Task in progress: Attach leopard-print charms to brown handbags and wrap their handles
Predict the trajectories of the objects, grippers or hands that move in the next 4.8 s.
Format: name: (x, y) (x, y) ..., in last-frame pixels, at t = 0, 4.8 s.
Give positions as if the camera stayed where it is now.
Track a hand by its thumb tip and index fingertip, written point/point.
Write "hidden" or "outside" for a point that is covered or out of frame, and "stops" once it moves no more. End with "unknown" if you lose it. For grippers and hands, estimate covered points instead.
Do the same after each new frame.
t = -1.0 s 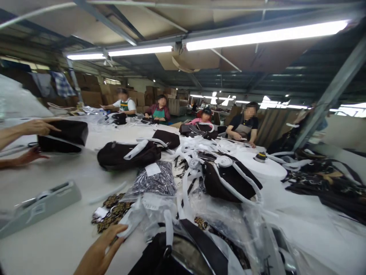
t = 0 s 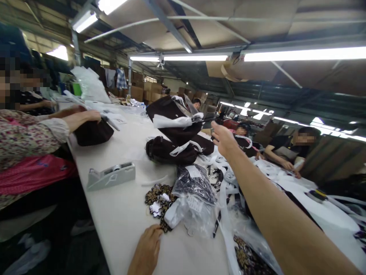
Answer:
dark brown handbag with wrapped strap: (174, 118) (174, 151)
coiled white-wrapped strap: (173, 214) (148, 235)
left hand: (157, 240)/(163, 233) (135, 252)/(142, 228)
right hand: (212, 122)/(211, 124) outside

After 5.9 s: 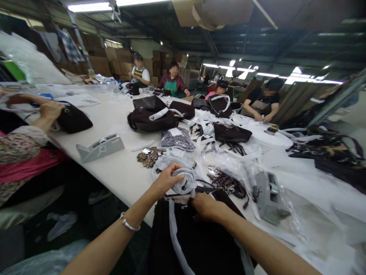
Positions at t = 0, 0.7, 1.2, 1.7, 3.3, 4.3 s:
dark brown handbag with white-wrapped handles: (197, 237) (195, 219) (215, 222) (221, 237) outside (220, 267)
coiled white-wrapped strap: (184, 181) (183, 188) (196, 201) hidden (200, 220) (186, 204)
left hand: (186, 177)/(183, 171) (184, 184)/(184, 180) (193, 198)/(197, 189) unknown
right hand: (197, 222)/(189, 205) (202, 218)/(200, 215) (207, 225)/(210, 231) (210, 247)/(218, 253) outside (200, 230)/(200, 187)

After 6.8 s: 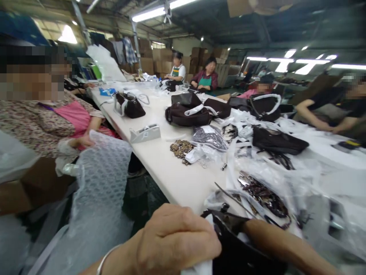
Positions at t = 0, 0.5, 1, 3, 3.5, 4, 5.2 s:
dark brown handbag with white-wrapped handles: (240, 251) (244, 252) (233, 252) hidden hidden (234, 239) (224, 246)
left hand: (205, 272)/(230, 244) (205, 192)/(215, 192) (221, 181)/(214, 186) unknown

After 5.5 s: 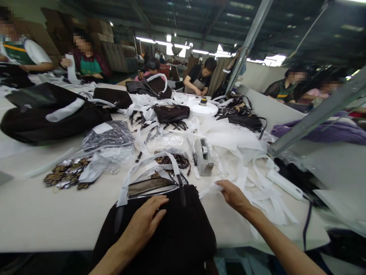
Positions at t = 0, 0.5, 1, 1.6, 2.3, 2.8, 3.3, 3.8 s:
left hand: (164, 209)/(170, 200) (209, 186)/(208, 187) (209, 187)/(208, 189) (208, 186)/(214, 176) (193, 178)/(195, 184) (196, 175)/(195, 179) unknown
right hand: (223, 189)/(215, 184) (224, 186)/(216, 184) (224, 187)/(216, 186) (228, 187)/(220, 184) (203, 176)/(198, 174) (221, 164)/(220, 160) (239, 171)/(238, 167) (193, 173)/(183, 181)

